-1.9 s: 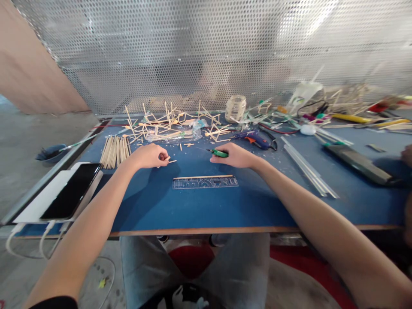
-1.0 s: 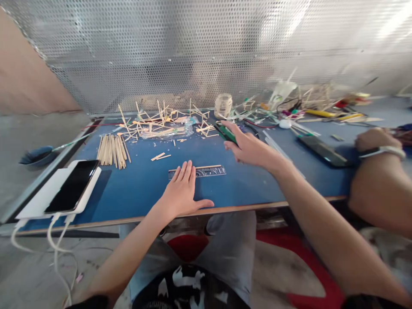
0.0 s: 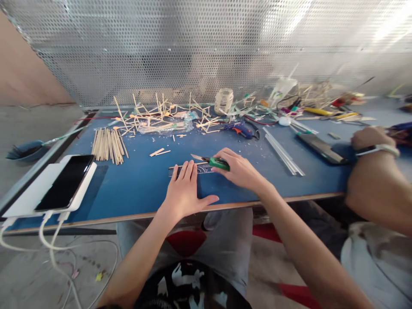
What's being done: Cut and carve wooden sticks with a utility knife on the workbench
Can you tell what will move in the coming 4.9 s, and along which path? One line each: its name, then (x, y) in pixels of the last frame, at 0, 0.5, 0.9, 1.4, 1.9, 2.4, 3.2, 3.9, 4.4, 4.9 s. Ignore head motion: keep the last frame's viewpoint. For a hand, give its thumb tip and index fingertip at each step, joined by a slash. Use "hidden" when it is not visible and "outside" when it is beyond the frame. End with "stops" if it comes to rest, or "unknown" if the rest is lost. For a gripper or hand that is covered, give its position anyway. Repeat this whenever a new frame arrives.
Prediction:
green utility knife: (216, 162) (217, 157) (214, 154) (214, 155) (214, 156) (214, 158) (232, 148) (217, 160) (206, 169) (207, 172)
left hand: (219, 198)/(197, 165) (222, 194)/(199, 165) (222, 193)/(197, 164) (222, 194)/(198, 165) (221, 193)/(196, 165) (221, 192)/(197, 165) (220, 192)/(196, 164) (215, 192)/(197, 164) (217, 198)/(198, 166) (216, 209)/(199, 166)
right hand: (214, 168)/(213, 160) (215, 166)/(210, 158) (212, 157)/(212, 155) (217, 156)/(211, 155) (219, 158)/(210, 155) (220, 158)/(210, 156) (233, 158)/(229, 145) unknown

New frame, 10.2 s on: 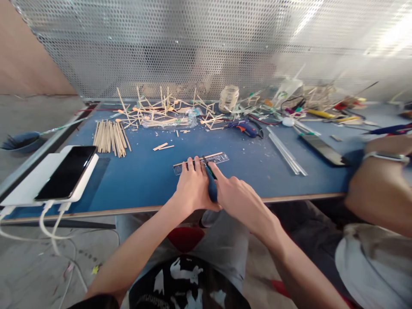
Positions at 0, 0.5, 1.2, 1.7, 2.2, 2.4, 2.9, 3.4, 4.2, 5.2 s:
green utility knife: hidden hidden (210, 171) (210, 169) (207, 165) (208, 165) (258, 149) (217, 172) (261, 156) (224, 148)
clear plastic ruler: (201, 164) (200, 165) (201, 165) (201, 164) (201, 164) (200, 165) (203, 162) (202, 164) (253, 157) (253, 149)
long wooden stick: (198, 160) (197, 160) (198, 160) (197, 159) (197, 159) (197, 160) (198, 158) (196, 155) (189, 150) (192, 174)
left hand: (222, 208)/(203, 160) (223, 209)/(203, 161) (221, 208)/(203, 161) (222, 209)/(203, 161) (222, 210)/(204, 160) (223, 211)/(203, 161) (206, 164)/(196, 155) (191, 157)/(189, 158) (180, 145)/(178, 148) (184, 166)/(183, 168)

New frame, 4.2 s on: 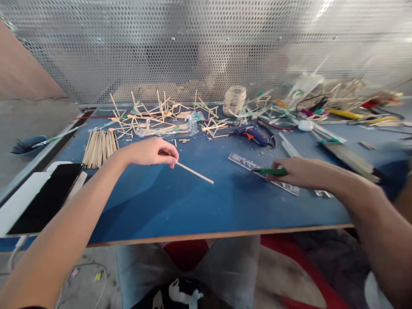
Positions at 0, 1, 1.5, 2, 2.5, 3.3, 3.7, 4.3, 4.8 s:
green utility knife: (273, 172) (228, 162) (219, 168) (204, 169) (204, 173) (204, 173) (201, 176) stops
long wooden stick: (186, 168) (189, 197) (189, 197) (190, 197) stops
left hand: (175, 163)/(174, 164) (180, 187)/(179, 188) (183, 189)/(184, 191) (181, 189)/(182, 191) (181, 190)/(181, 192) stops
right hand: (266, 177)/(274, 177) (223, 164)/(223, 163) (214, 178)/(220, 170) (193, 172)/(206, 171) (194, 174)/(208, 173) (195, 174)/(207, 173) (192, 176)/(206, 175) stops

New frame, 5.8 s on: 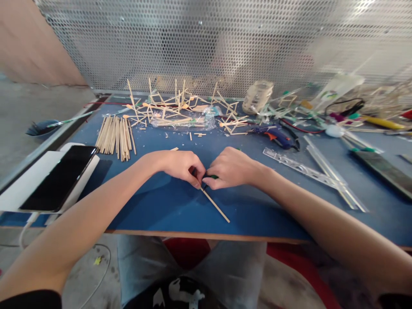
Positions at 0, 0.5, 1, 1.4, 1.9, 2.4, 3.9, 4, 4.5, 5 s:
green utility knife: (210, 178) (212, 177) (216, 173) (217, 173) (214, 176) (213, 178) (222, 171) (222, 171) (219, 170) (215, 173)
right hand: (205, 175)/(220, 174) (207, 174)/(221, 173) (206, 174)/(221, 172) (207, 175)/(222, 173) (206, 175)/(221, 172) (205, 177)/(220, 174) (211, 180)/(228, 171) (210, 179)/(228, 172) (209, 168)/(222, 171) (206, 170)/(220, 171)

